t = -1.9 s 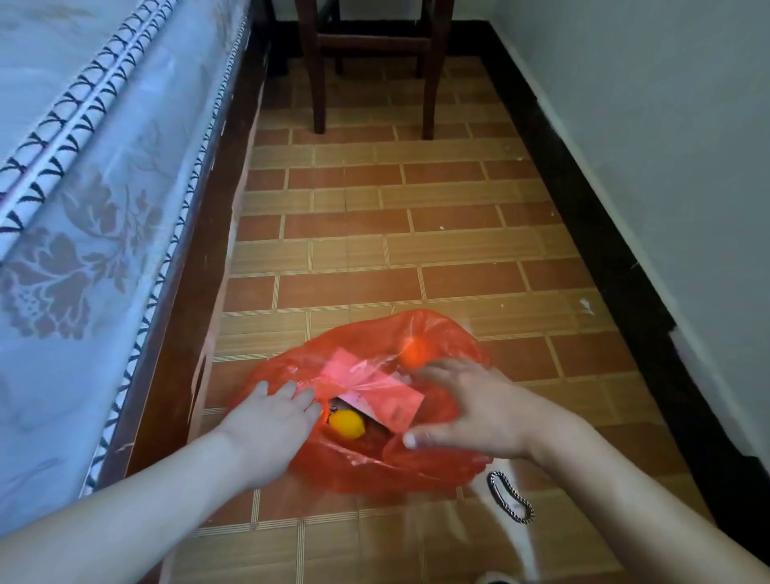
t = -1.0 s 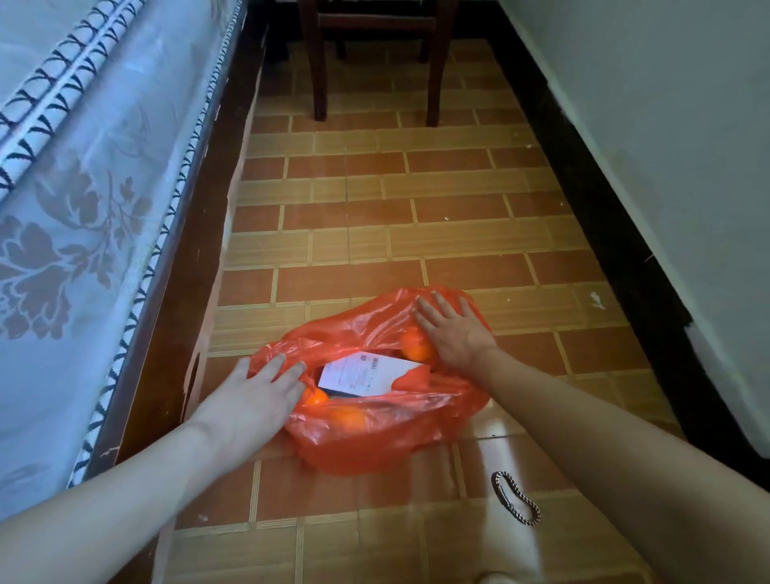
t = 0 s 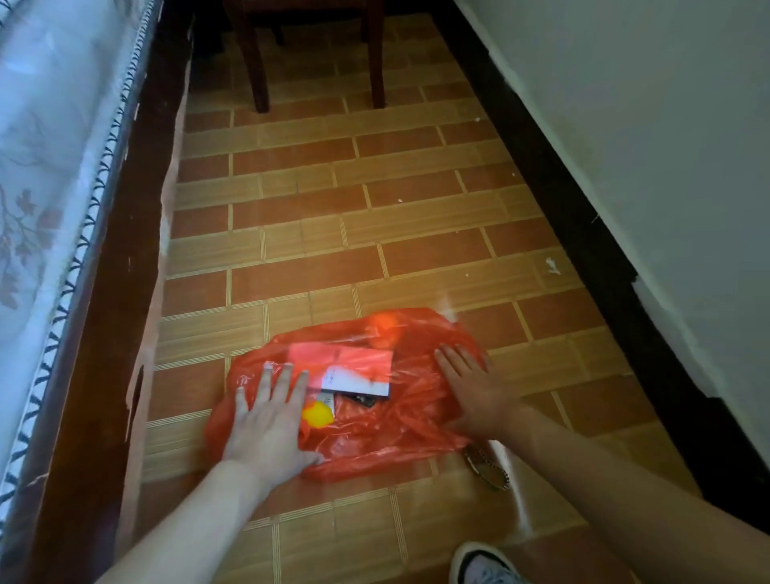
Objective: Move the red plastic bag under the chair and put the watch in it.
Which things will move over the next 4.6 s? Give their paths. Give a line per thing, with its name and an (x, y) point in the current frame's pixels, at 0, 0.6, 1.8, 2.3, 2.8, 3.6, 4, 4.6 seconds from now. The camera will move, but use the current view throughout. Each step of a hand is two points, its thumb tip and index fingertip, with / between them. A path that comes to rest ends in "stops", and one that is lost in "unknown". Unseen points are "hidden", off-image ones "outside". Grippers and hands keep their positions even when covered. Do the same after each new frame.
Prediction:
red plastic bag: (349, 393) (346, 395) (338, 391) (338, 397) (336, 391) (307, 320) hidden hidden
beaded bracelet: (486, 467) (472, 457) (342, 405) (345, 418) (345, 418) hidden hidden hidden
left hand: (330, 449)/(303, 360) (336, 452)/(314, 381) (313, 487)/(305, 423) (309, 517)/(316, 451) (315, 480)/(310, 460) (108, 329)/(89, 352) unknown
right hand: (436, 424)/(437, 344) (475, 464)/(485, 445) (356, 414)/(348, 392) (391, 448)/(394, 410) (395, 417)/(398, 413) (498, 235)/(500, 249) unknown

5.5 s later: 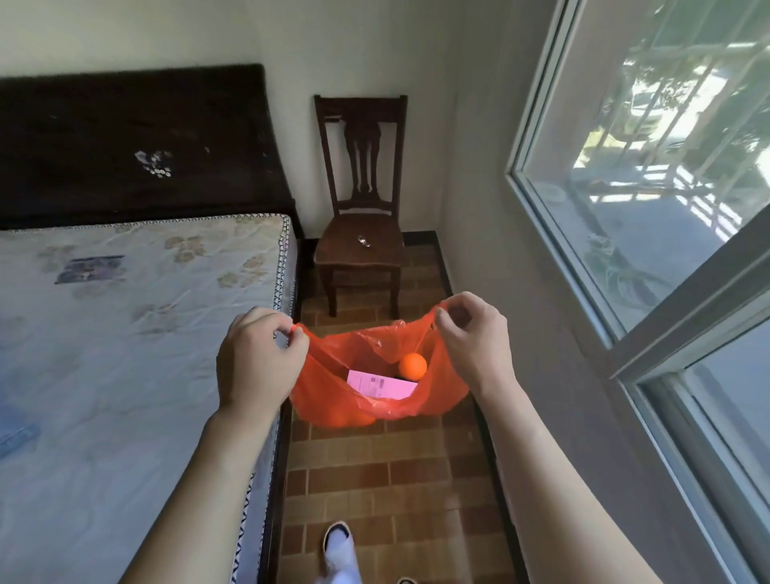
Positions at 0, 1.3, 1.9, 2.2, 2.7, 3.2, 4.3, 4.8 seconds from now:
red plastic bag: (378, 373) (311, 201) (341, 207) (351, 233) (350, 256) (353, 283) (351, 323) (352, 323)
left hand: (293, 335)/(293, 341) (283, 216)/(282, 216) (311, 214)/(310, 212) (320, 245)/(318, 243) (323, 263)/(323, 263) (336, 282)/(333, 283) (342, 324)/(346, 315) (336, 338)/(338, 327)
right hand: (443, 312)/(439, 315) (367, 202)/(364, 202) (382, 204)/(380, 204) (384, 238)/(382, 236) (382, 262)/(378, 260) (377, 285)/(375, 283) (364, 331)/(352, 323) unknown

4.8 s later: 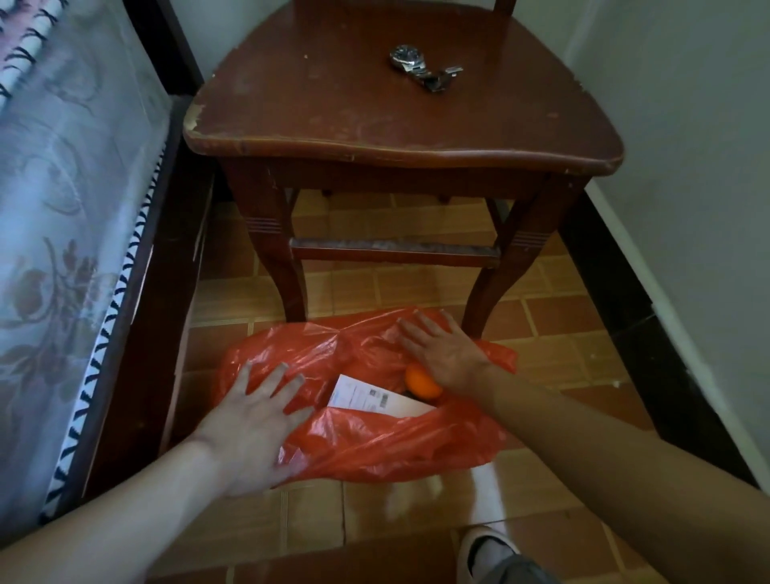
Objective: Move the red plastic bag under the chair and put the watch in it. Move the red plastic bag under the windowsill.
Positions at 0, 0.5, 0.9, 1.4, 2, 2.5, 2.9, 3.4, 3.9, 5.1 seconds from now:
red plastic bag: (371, 397) (378, 408) (375, 414) (380, 429) (381, 427) (375, 420) stops
silver metal wristwatch: (421, 67) (421, 67) (421, 67) (421, 67) (421, 67) (421, 67) (406, 56) (405, 95) (385, 130) (368, 374)
left hand: (306, 459)/(314, 397) (308, 486)/(323, 418) (323, 430)/(323, 361) (318, 446)/(317, 372) (321, 431)/(330, 360) (298, 275)/(284, 206) (294, 269)/(279, 198) (312, 277)/(302, 208) (316, 276)/(308, 197) (354, 382)/(359, 352)

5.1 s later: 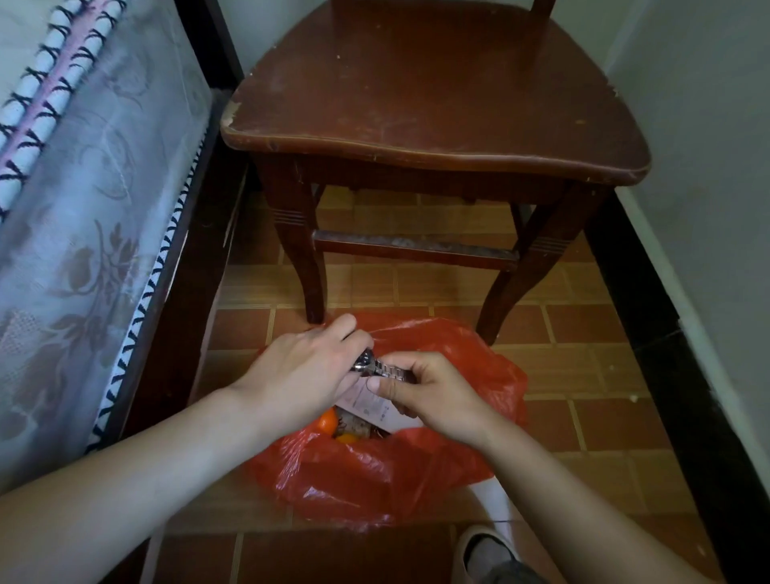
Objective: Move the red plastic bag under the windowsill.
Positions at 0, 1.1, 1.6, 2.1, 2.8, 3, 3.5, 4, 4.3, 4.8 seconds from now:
red plastic bag: (385, 427) (385, 427) (389, 416) (403, 423) hidden hidden hidden hidden hidden hidden
left hand: (363, 373)/(370, 345) (326, 405)/(340, 384) (316, 430)/(320, 402) (328, 408)/(330, 401) (354, 322)/(357, 334) (361, 259)/(356, 276) unknown
right hand: (372, 379)/(373, 387) (405, 397)/(392, 361) (450, 402)/(433, 375) (426, 382)/(423, 372) (523, 377)/(497, 336) (691, 377)/(628, 321) unknown

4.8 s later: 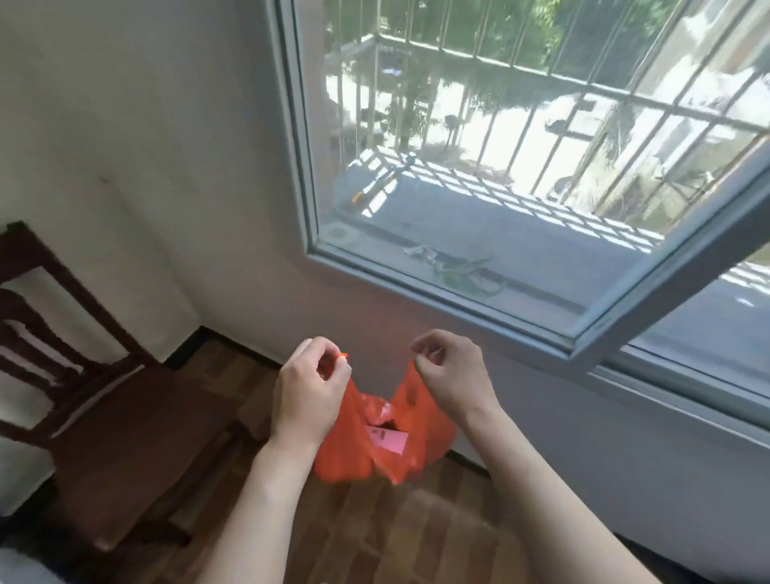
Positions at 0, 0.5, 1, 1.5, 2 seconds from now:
red plastic bag: (385, 434) (540, 478) (636, 508) (669, 540) (639, 543)
left hand: (339, 359)/(339, 365) (512, 405)/(511, 411) (608, 453)/(609, 456) (639, 487)/(636, 491) (624, 515)/(621, 517)
right hand: (424, 361)/(412, 354) (580, 419)/(576, 417) (711, 496)/(706, 490) (742, 538)/(736, 529) (701, 555)/(689, 548)

